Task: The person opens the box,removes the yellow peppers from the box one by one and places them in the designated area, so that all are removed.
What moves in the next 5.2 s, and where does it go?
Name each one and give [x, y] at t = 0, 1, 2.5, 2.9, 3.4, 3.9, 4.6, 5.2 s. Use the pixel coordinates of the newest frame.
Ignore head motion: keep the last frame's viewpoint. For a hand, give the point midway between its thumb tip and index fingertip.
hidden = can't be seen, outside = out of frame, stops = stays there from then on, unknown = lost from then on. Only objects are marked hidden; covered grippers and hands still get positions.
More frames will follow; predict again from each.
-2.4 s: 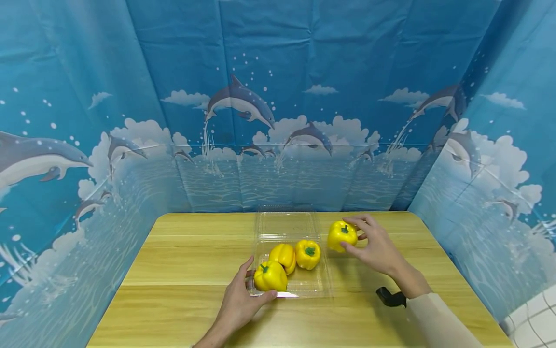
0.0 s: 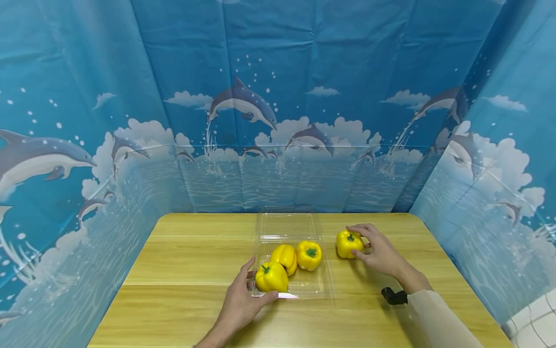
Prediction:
right hand: [357, 239] [357, 240] [347, 239] [335, 245] [317, 255] [305, 262] [287, 269] [278, 275]

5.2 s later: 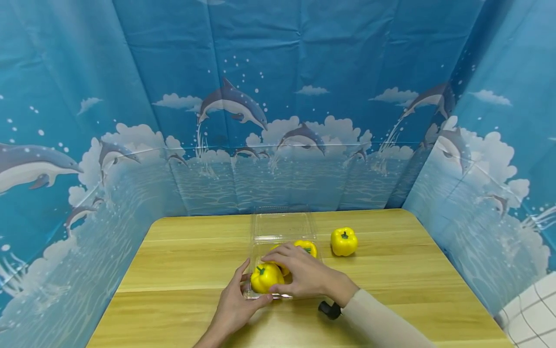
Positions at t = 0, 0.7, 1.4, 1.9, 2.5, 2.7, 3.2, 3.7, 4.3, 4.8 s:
yellow bell pepper: [267, 278] [266, 278] [267, 278] [268, 276] [272, 273] [275, 272] [283, 268] [295, 265] [308, 260] [326, 256]
right hand: [273, 275] [272, 277] [273, 275] [274, 272] [280, 272] [283, 271] [294, 266] [306, 263] [320, 258] [337, 253]

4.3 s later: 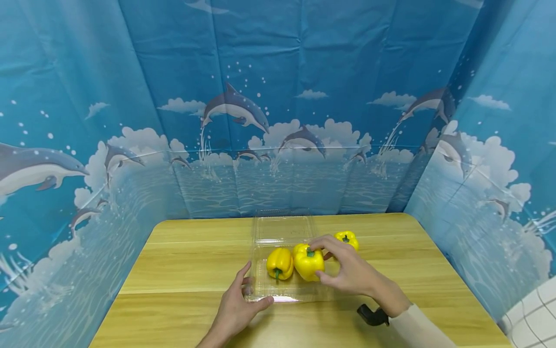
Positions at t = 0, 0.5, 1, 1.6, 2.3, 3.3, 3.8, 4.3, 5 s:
yellow bell pepper: [309, 263] [327, 259] [345, 253] [364, 249] [377, 246] stops
right hand: [321, 261] [338, 256] [356, 251] [374, 247] [387, 243] [387, 246] [384, 244] stops

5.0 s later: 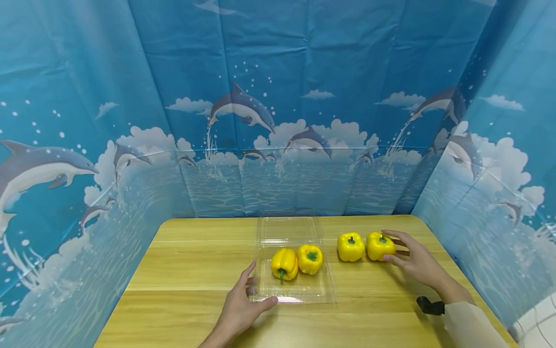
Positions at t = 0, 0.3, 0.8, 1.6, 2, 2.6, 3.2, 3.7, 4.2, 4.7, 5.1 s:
right hand: [390, 243] [390, 243] [391, 241] [386, 243] [380, 244] [361, 244] [341, 248] [328, 253] [318, 254] [313, 255] [311, 258]

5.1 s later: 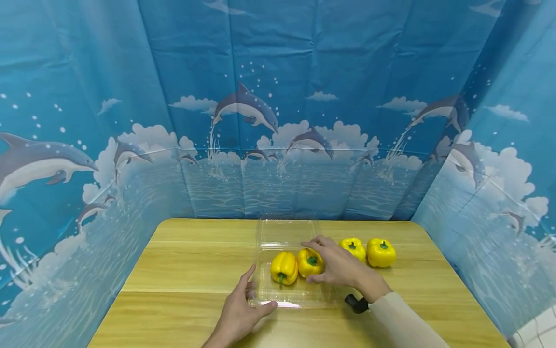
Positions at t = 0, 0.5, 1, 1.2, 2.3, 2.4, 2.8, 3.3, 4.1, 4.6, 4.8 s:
yellow bell pepper: [310, 264] [310, 265] [311, 265] [311, 264] [315, 261] [315, 260] [318, 260] [324, 261] [335, 259] [343, 261] [347, 262]
right hand: [312, 262] [314, 264] [315, 264] [316, 263] [318, 259] [318, 259] [320, 258] [325, 258] [337, 256] [345, 259] [348, 261]

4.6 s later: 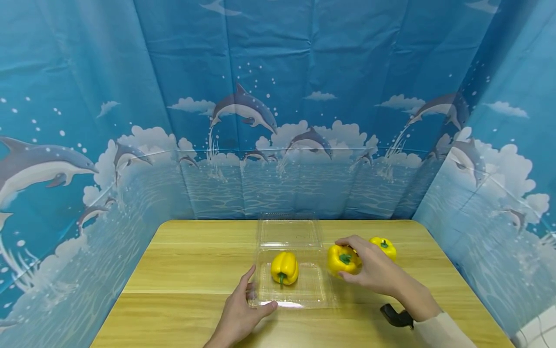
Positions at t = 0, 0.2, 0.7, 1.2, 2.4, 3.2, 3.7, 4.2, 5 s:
yellow bell pepper: [343, 260] [346, 262] [352, 267] [355, 271] [358, 279] stops
right hand: [345, 258] [348, 260] [354, 265] [357, 269] [360, 280] [362, 279] [361, 275] [354, 269] [333, 266]

